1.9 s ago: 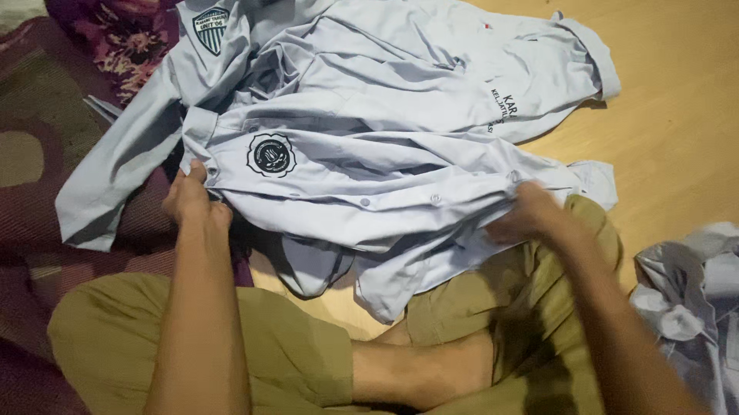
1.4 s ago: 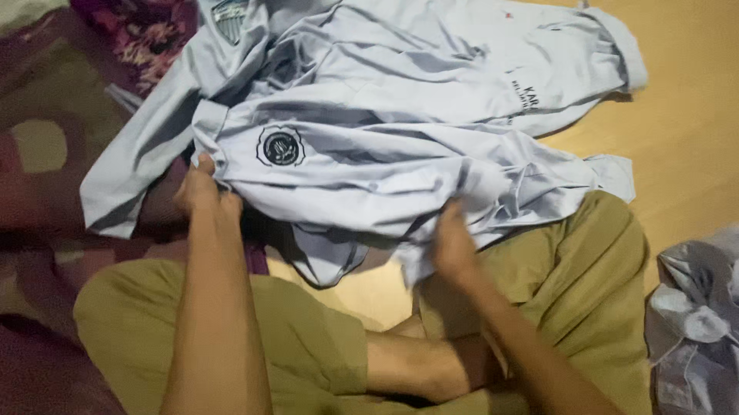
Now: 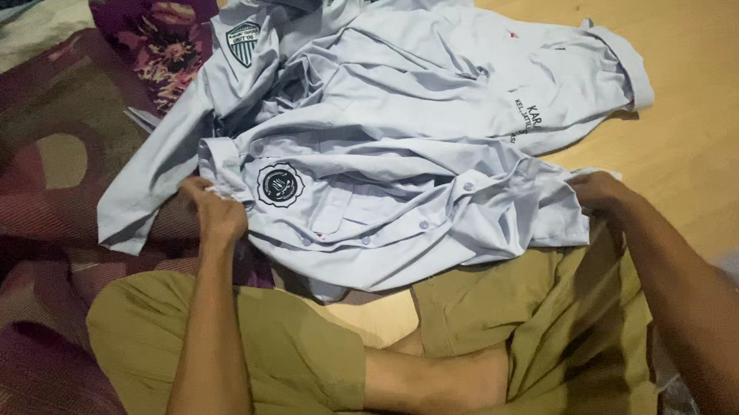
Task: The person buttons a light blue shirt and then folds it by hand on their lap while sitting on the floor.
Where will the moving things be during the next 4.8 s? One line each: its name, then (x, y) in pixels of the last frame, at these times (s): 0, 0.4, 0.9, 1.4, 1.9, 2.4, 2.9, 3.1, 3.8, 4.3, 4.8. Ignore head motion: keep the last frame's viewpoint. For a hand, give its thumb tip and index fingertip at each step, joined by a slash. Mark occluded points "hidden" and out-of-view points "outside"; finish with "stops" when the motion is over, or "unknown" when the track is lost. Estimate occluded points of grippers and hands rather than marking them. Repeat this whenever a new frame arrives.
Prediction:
light blue button-up shirt with patches: (393, 210) (401, 211) (403, 210) (401, 209) (401, 212) (396, 214) (413, 209) (415, 212) (408, 182) (416, 211) (418, 210)
left hand: (221, 204)/(205, 185) (238, 171)/(223, 183) (209, 173)/(195, 172) (222, 167)/(221, 176) (187, 193)/(144, 203) (272, 197)/(217, 173) (311, 206)/(265, 194) (284, 191)/(238, 179) (268, 184)/(267, 164) (255, 217)/(262, 194) (255, 219)/(259, 192)
right hand: (560, 196)/(559, 194) (582, 169)/(592, 169) (664, 220)/(685, 218) (616, 184)/(626, 174) (673, 232)/(625, 225) (528, 167)/(569, 183) (577, 164)/(619, 175) (584, 165)/(592, 125) (534, 188)/(547, 168) (536, 202)/(550, 195) (522, 140)/(511, 138)

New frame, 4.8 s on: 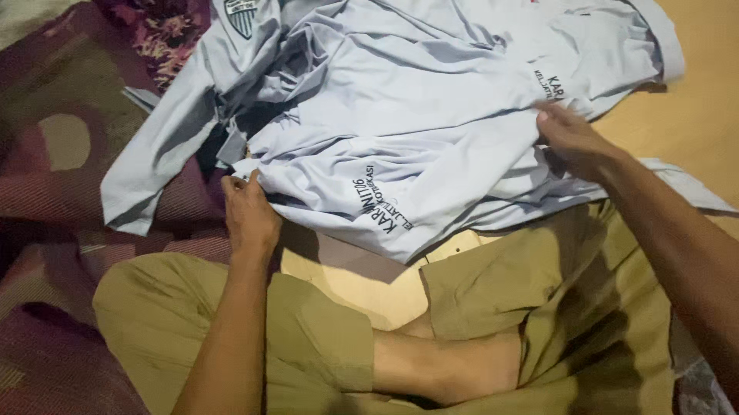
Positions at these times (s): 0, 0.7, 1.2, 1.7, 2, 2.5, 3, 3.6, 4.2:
light blue button-up shirt with patches: (427, 190) (451, 185) (440, 192) (436, 207) (435, 213) (422, 227) (424, 223) (444, 210) (442, 211)
left hand: (259, 202)/(261, 173) (255, 212)/(255, 171) (304, 161)/(266, 123) (320, 170)/(308, 156) (305, 160)/(310, 159) (288, 152)/(278, 143) (308, 190)/(309, 173) (336, 196)/(330, 159) (302, 190)/(264, 182)
right hand: (539, 114)/(527, 112) (675, 189)/(725, 188) (591, 188)/(617, 178) (505, 188)/(497, 173) (441, 171)/(438, 169) (392, 191)/(384, 186) (440, 122)/(432, 105) (616, 168)/(642, 157) (595, 170)/(593, 171)

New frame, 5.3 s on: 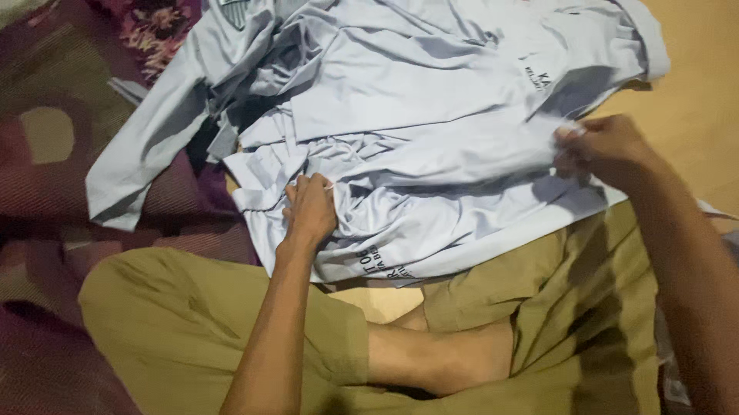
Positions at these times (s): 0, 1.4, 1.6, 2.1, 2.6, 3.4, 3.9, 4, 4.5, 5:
left hand: (331, 192)/(329, 189) (330, 187)/(320, 188) (329, 187)/(323, 187) (332, 188)/(327, 184) (330, 187)/(315, 180) (308, 198)/(285, 180) (270, 166)/(249, 176) (244, 155)/(236, 160) (369, 217)/(321, 149) (288, 232)/(269, 221)
right hand: (557, 134)/(559, 148) (627, 184)/(603, 162) (644, 104)/(606, 182) (575, 187)/(584, 191) (559, 175)/(596, 182) (617, 131)/(625, 151) (699, 115)/(738, 61) (663, 107)/(671, 54) (508, 200)/(505, 145) (542, 181)/(569, 173)

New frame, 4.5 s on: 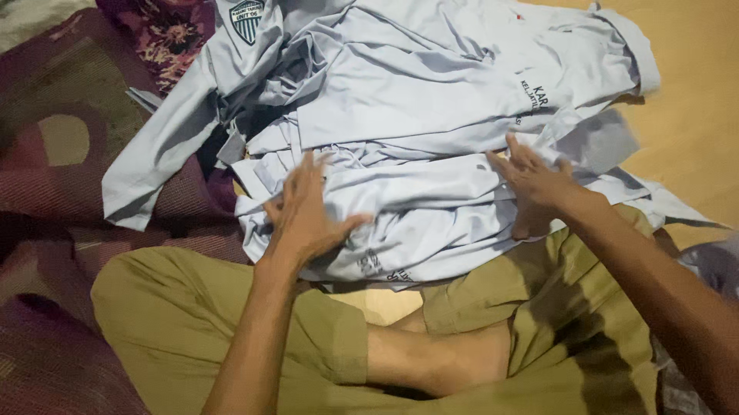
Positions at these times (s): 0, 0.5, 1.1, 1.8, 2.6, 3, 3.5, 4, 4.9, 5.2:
light blue button-up shirt with patches: (436, 211) (434, 209) (430, 201) (422, 188) (414, 200) (419, 200) (426, 201) (431, 196) (657, 123) outside
left hand: (368, 218)/(324, 154) (291, 236)/(272, 225) (262, 159)/(269, 166) (217, 166)/(218, 154) (292, 201)/(282, 177) (315, 190)/(279, 177) (371, 264)/(352, 171) (328, 234)/(344, 168) (439, 123)/(501, 71) (661, 133)/outside
right hand: (503, 205)/(499, 153) (536, 187)/(561, 181) (541, 214)/(562, 155) (570, 188)/(584, 181) (517, 186)/(519, 159) (566, 166)/(569, 169) (522, 220)/(508, 156) (534, 186)/(511, 164) outside outside

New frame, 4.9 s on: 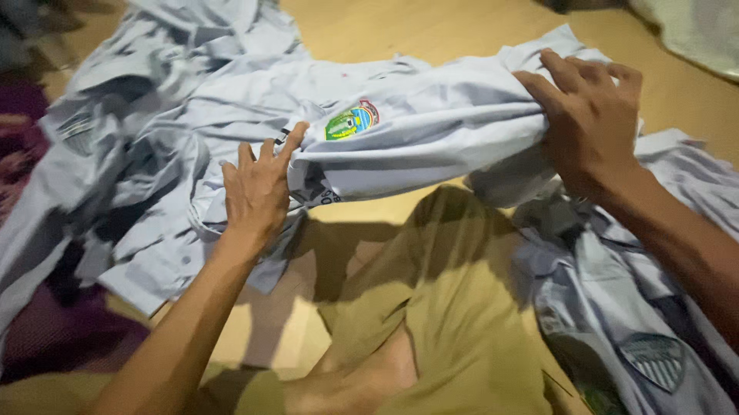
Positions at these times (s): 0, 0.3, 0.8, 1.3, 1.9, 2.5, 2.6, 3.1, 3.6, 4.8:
light blue button-up shirt with patches: (416, 133) (591, 143) outside outside outside outside outside outside outside outside
left hand: (273, 175)/(303, 123) (428, 137)/(460, 99) (665, 217)/outside (648, 194)/outside (657, 194)/outside (646, 205)/outside (646, 209)/outside (665, 302)/outside outside (685, 331)/outside
right hand: (539, 108)/(515, 77) outside outside outside outside outside outside outside outside outside

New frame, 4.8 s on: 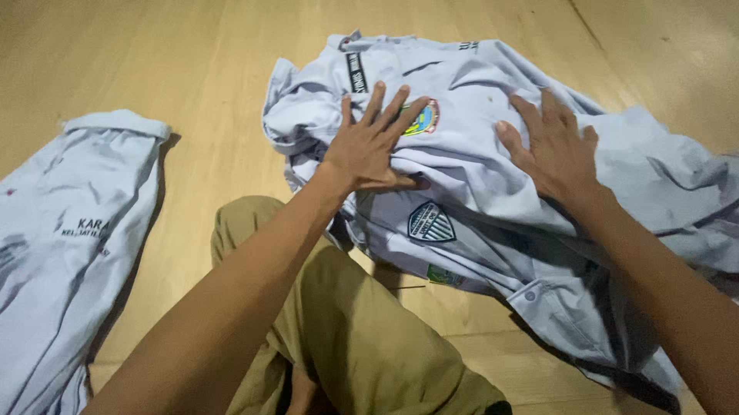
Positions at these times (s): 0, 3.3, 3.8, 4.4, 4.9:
light blue button-up shirt with patches: (491, 156) hidden hidden (109, 319) (109, 319)
left hand: (417, 188)/(428, 99) outside outside outside outside

